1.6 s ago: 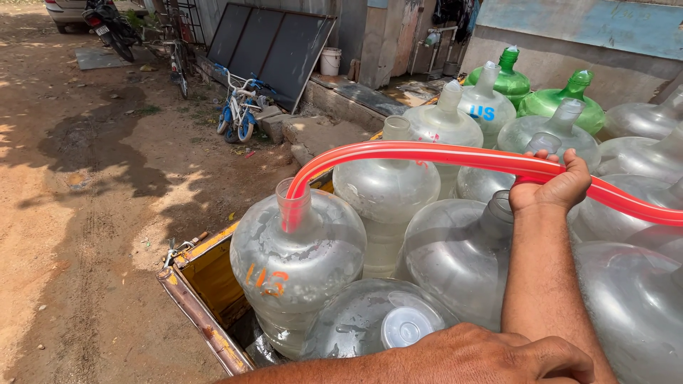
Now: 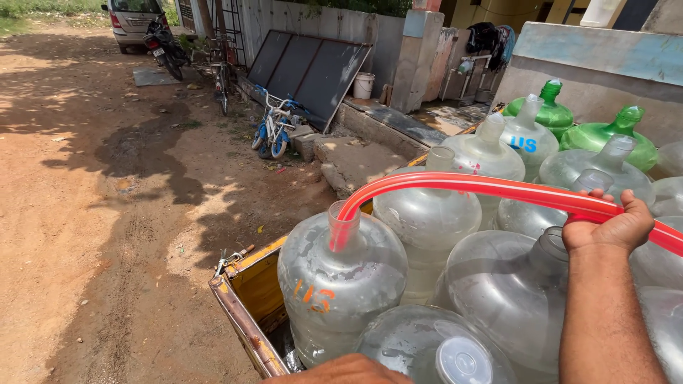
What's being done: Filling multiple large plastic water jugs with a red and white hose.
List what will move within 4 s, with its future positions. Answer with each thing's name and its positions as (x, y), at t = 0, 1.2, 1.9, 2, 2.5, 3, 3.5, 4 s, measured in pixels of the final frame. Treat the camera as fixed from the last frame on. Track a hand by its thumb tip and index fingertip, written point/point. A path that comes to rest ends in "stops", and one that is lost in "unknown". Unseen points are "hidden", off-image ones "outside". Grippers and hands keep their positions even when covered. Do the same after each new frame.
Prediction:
red and white striped hose: (502, 189) (516, 202) (511, 201) (510, 202) (510, 199) (511, 198) (513, 197) (522, 181)
left hand: (383, 342)/(415, 333) (360, 233)/(352, 203) (358, 227)/(344, 206) (359, 226)/(343, 206) (358, 222)/(349, 199) (363, 220)/(353, 199) (366, 218)/(353, 198) (370, 217)/(357, 195)
right hand: (626, 194)/(623, 197) (622, 206)/(606, 200) (617, 205)/(601, 199) (617, 205)/(602, 199) (616, 203)/(602, 200) (622, 203)/(610, 200) (624, 203)/(611, 199) (645, 185)/(622, 187)

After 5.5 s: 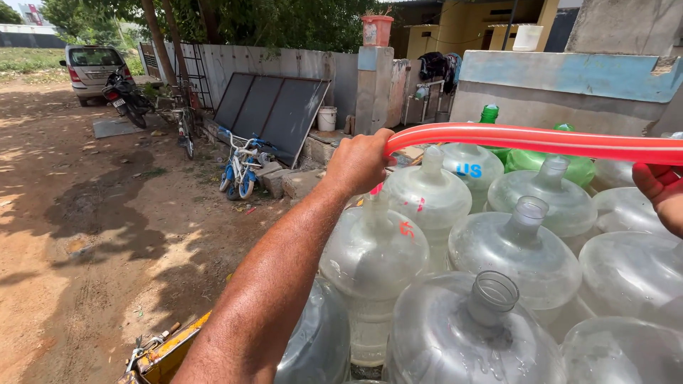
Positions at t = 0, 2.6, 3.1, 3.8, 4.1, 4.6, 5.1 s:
red and white striped hose: (544, 140) (511, 213) stops
left hand: (390, 166)/(391, 139) (263, 286)/(256, 284) (262, 288)/(264, 277) (263, 297)/(258, 286) (256, 285)/(259, 281) (268, 277)/(270, 273) (262, 283)/(266, 278)
right hand: (664, 160)/(655, 161) outside outside outside outside outside outside

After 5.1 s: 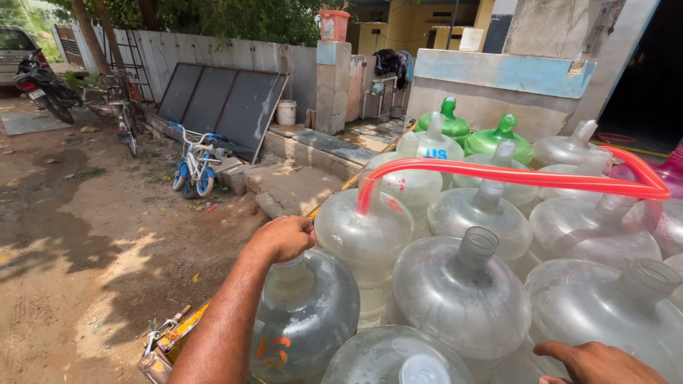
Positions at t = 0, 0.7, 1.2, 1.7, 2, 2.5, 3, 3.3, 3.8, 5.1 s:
red and white striped hose: (518, 176) (518, 176) (518, 176) (518, 176) (496, 179) (503, 173) (491, 146) (482, 146) (474, 142) (450, 157)
left hand: (308, 245)/(308, 242) (315, 232)/(310, 232) (309, 225)/(307, 226) (346, 225)/(350, 214) (363, 191)/(364, 170) (373, 164)/(364, 165) (380, 165)/(377, 158) (378, 164)/(375, 159) (373, 164)/(368, 161) (364, 175)/(362, 160)
right hand: (534, 375)/(543, 349) (543, 376)/(546, 349) (539, 362)/(545, 343) (491, 285)/(494, 263) (479, 228)/(488, 215) (532, 180)/(527, 185) (554, 144)/(557, 135) (554, 147)/(554, 135) (555, 145)/(551, 134) (474, 145)/(482, 139)

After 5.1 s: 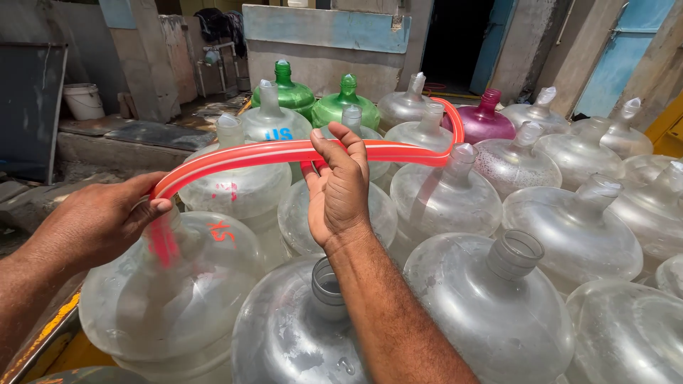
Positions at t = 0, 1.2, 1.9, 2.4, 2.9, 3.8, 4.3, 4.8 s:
red and white striped hose: (299, 150) (320, 146) stops
left hand: (173, 205)/(167, 179) (191, 197)/(187, 183) (194, 195)/(192, 188) stops
right hand: (321, 137)/(331, 123) (344, 141)/(352, 128) stops

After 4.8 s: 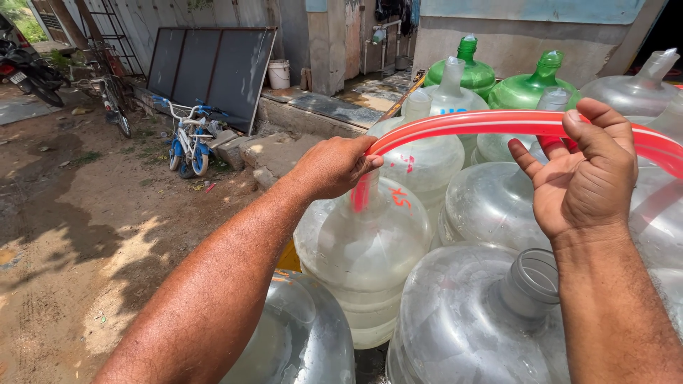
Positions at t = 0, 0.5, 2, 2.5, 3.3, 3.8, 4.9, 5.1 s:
left hand: (384, 159)/(375, 154) (383, 160)/(376, 151) (370, 142)/(371, 139) (369, 165)/(379, 145) (363, 153)/(384, 148) (379, 161)/(378, 153) (385, 163)/(381, 151) (384, 158)/(380, 149)
right hand: (571, 116)/(583, 103) (572, 111)/(582, 98) (591, 101)/(587, 100) (590, 101)/(587, 102) (590, 105)/(590, 103) (590, 106)/(593, 103) (583, 115)/(592, 106) (584, 113)/(591, 106)

